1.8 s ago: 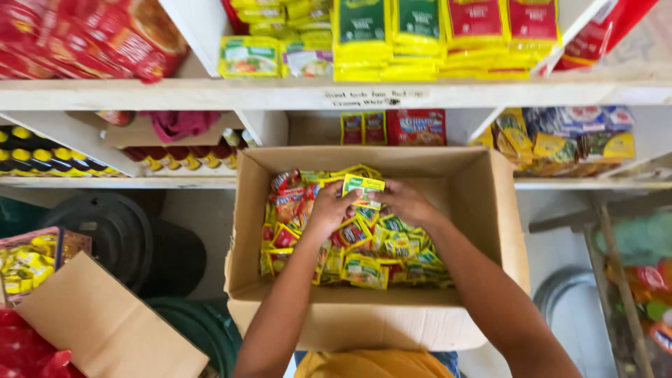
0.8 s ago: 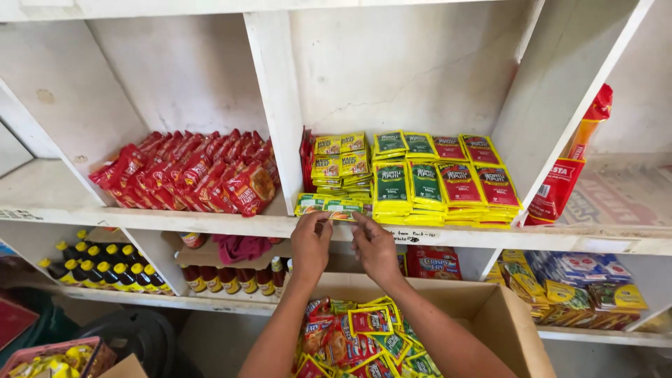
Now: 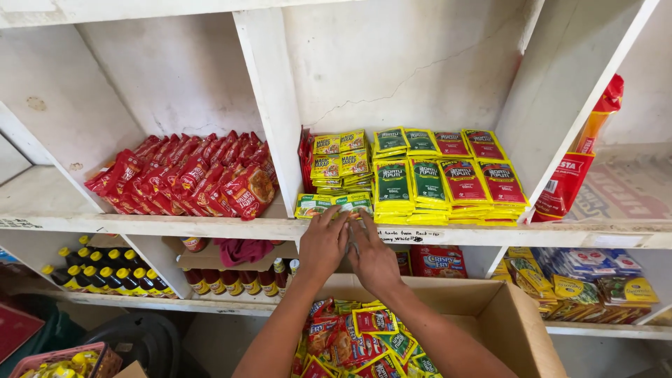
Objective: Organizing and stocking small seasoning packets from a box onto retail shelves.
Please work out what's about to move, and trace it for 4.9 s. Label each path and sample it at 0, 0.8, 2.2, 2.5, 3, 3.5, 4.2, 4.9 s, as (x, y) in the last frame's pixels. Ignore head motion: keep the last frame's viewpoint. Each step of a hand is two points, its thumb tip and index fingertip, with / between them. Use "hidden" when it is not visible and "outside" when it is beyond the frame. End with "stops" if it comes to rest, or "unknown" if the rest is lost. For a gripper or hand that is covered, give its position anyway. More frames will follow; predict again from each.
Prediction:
green and yellow Knorr packet: (353, 204) (357, 206) (366, 211) stops
left hand: (346, 227)/(346, 214) (348, 230)/(351, 210) (376, 234)/(363, 209) (379, 229)/(363, 206) (380, 236)/(364, 212) (396, 343)/(397, 342) (387, 348)/(388, 347) (404, 377)/(402, 366)
right hand: (352, 249)/(353, 220) (351, 254)/(355, 219) (387, 373)/(388, 364) (386, 375)/(389, 367) (386, 376)/(390, 369) (395, 377)/(397, 370) (412, 343)/(413, 341) (410, 361)/(416, 351)

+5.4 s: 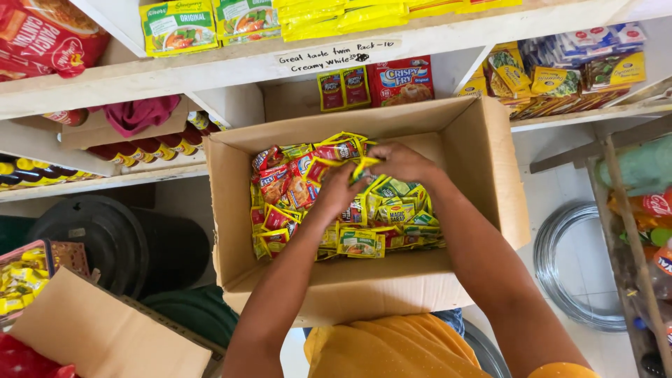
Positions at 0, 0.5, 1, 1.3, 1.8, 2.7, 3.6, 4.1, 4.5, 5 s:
green Datu Puti sachet: (363, 168) (342, 155) (356, 127) (380, 77) outside outside outside stops
left hand: (369, 180)/(359, 171) (334, 155)/(333, 161) (337, 132)/(337, 130) (359, 88)/(361, 84) outside outside (363, 66)/(366, 61) (340, 169)/(339, 165) (321, 174)/(307, 157) (336, 186)/(326, 170)
right hand: (369, 173)/(370, 167) (352, 141)/(356, 152) (373, 118)/(367, 113) (404, 73)/(394, 62) outside outside (390, 55)/(381, 63) (377, 170)/(377, 170) (351, 192)/(346, 186) (358, 185)/(360, 178)

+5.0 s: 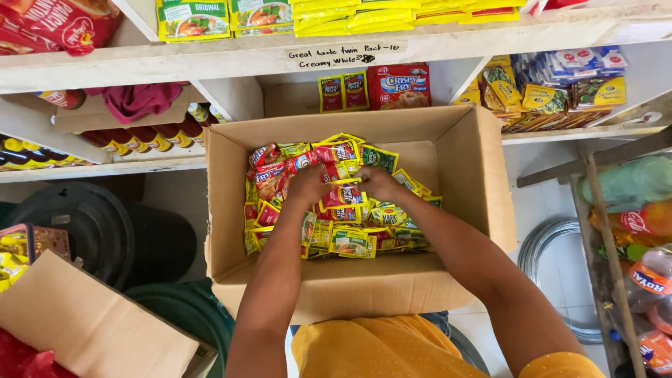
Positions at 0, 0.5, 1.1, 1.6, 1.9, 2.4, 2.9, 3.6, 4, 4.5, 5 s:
red Datu Puti sachet: (342, 194) (350, 177) (369, 171) (372, 166) (381, 160) (456, 28) outside outside outside outside outside
left hand: (333, 188)/(323, 171) (354, 179)/(354, 173) (369, 176)/(369, 172) (371, 169)/(372, 159) (378, 168)/(378, 154) (442, 42)/(437, 14) outside outside outside outside outside
right hand: (355, 189)/(357, 181) (362, 161)/(356, 165) (380, 146)/(377, 151) (377, 169)/(371, 157) (393, 158)/(385, 154) (486, 17)/(469, 16) outside outside outside outside outside

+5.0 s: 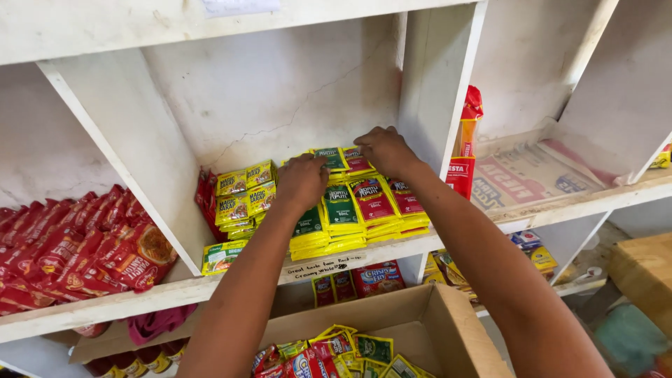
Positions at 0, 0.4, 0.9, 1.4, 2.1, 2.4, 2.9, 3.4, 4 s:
red Datu Puti sachet: hidden hidden hidden hidden (337, 371) (333, 371) (339, 352) (343, 357) (344, 355)
left hand: (326, 170)/(322, 165) (325, 177)/(322, 170) (338, 317)/(338, 316) (332, 371)/(329, 370) (326, 360)/(313, 337) (318, 359)/(309, 345) (337, 366)/(325, 350) (348, 372)/(345, 354) (339, 351)/(339, 342)
right hand: (362, 146)/(359, 142) (360, 165)/(355, 159) (345, 318)/(340, 316) (345, 377)/(344, 375) (351, 364)/(348, 342) (349, 368)/(345, 350) (348, 359)/(347, 352) (342, 351)/(348, 328) (345, 345)/(352, 347)

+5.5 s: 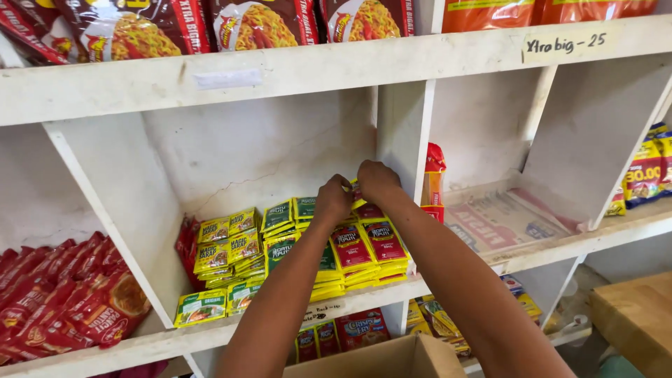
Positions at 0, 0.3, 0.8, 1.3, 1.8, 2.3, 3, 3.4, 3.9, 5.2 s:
red Datu Puti sachet: outside outside outside outside outside outside outside outside outside (345, 236)
left hand: (351, 190)/(345, 183) (352, 207)/(349, 194) (346, 206)/(339, 198) (336, 207)/(338, 198) outside outside outside outside outside (336, 235)/(323, 220)
right hand: (366, 185)/(367, 174) (361, 192)/(363, 188) (365, 200)/(363, 195) (354, 185)/(349, 171) outside outside outside outside outside (359, 224)/(361, 220)

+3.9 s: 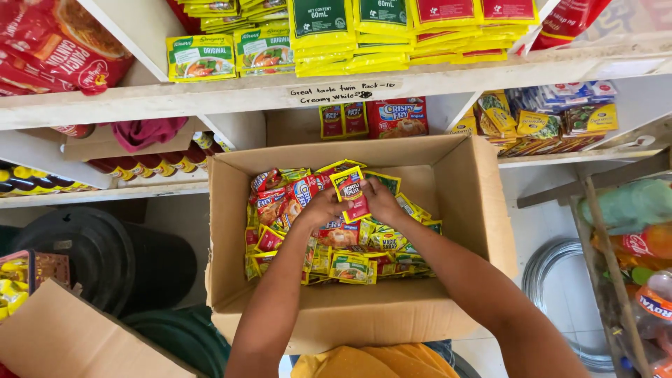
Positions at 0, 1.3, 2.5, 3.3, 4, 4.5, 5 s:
red Datu Puti sachet: (351, 194) outside outside stops
left hand: (352, 204)/(349, 197) outside (406, 34)/(413, 23) (324, 168)/(316, 149) (331, 169)/(329, 175) (337, 177)/(336, 173) (347, 187)/(349, 169)
right hand: (361, 182)/(363, 189) outside (445, 48)/(435, 46) (359, 173)/(359, 160) (342, 174)/(344, 171) (343, 172)/(343, 174) (361, 170)/(364, 174)

